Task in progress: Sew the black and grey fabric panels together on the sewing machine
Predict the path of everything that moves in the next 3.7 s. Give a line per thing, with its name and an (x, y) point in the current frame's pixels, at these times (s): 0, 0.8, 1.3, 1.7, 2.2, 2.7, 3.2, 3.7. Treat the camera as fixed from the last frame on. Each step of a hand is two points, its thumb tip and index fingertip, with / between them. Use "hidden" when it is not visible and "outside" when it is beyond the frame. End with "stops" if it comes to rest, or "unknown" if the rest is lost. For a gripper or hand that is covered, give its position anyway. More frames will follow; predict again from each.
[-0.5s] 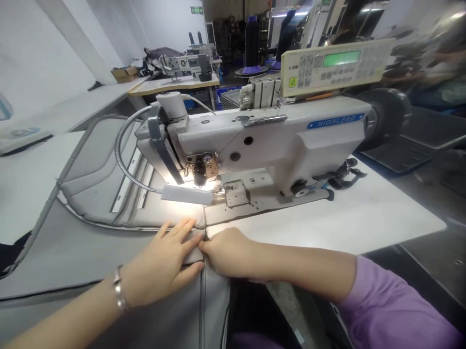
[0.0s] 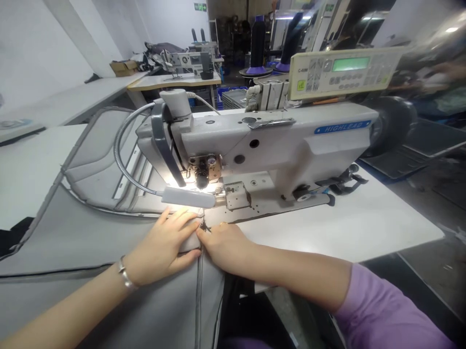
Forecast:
large black seat cover panel with orange stripe and grey backing: (120, 228) (126, 229) (128, 223) (122, 228) (120, 224) (120, 211) (114, 216) (114, 215)
left hand: (197, 251)/(202, 225) (195, 251)/(206, 228) (191, 250)/(202, 229) (196, 248)/(204, 227) (195, 233)/(200, 216) (194, 217)/(198, 207) (194, 215)/(198, 204) (194, 219)/(198, 207)
right hand: (206, 246)/(205, 239) (211, 253)/(206, 243) (213, 267)/(199, 244) (217, 256)/(208, 234) (212, 240)/(206, 227) (209, 226)/(205, 218) (208, 223)/(203, 213) (209, 224)/(206, 216)

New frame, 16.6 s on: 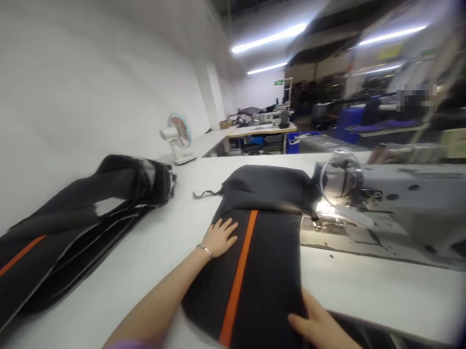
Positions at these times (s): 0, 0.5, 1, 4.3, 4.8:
large black seat cover panel with orange stripe and grey backing: (251, 247) (320, 307) (331, 324) (366, 301) (374, 299)
left hand: (236, 238)/(237, 224) (293, 305)/(293, 276) (293, 250)/(288, 238) (294, 225)/(297, 219) (298, 231)/(297, 222)
right hand: (287, 313)/(276, 278) (395, 272)/(383, 245) outside outside/(309, 338) (344, 314)/(338, 296)

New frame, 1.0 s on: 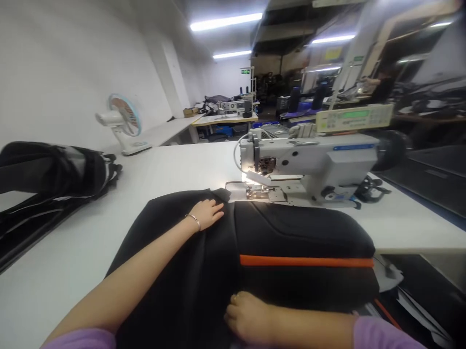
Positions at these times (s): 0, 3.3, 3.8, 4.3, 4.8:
large black seat cover panel with orange stripe and grey backing: (244, 262) (270, 248) (274, 243) (277, 240) (276, 254)
left hand: (223, 215)/(223, 207) (232, 196)/(236, 191) (235, 201)/(237, 195) (240, 200)/(244, 201) (242, 203)/(245, 201)
right hand: (233, 330)/(232, 322) (225, 284)/(222, 274) (250, 251)/(250, 241) (255, 210)/(257, 207) (256, 210)/(253, 202)

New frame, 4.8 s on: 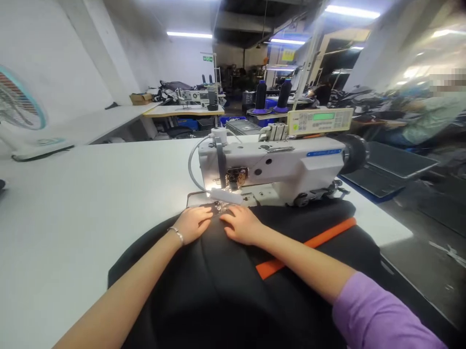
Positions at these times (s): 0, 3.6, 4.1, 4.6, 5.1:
large black seat cover panel with orange stripe and grey backing: (251, 273) (236, 291) stops
long black and grey fabric piece with orange piping: hidden hidden hidden (94, 305) outside

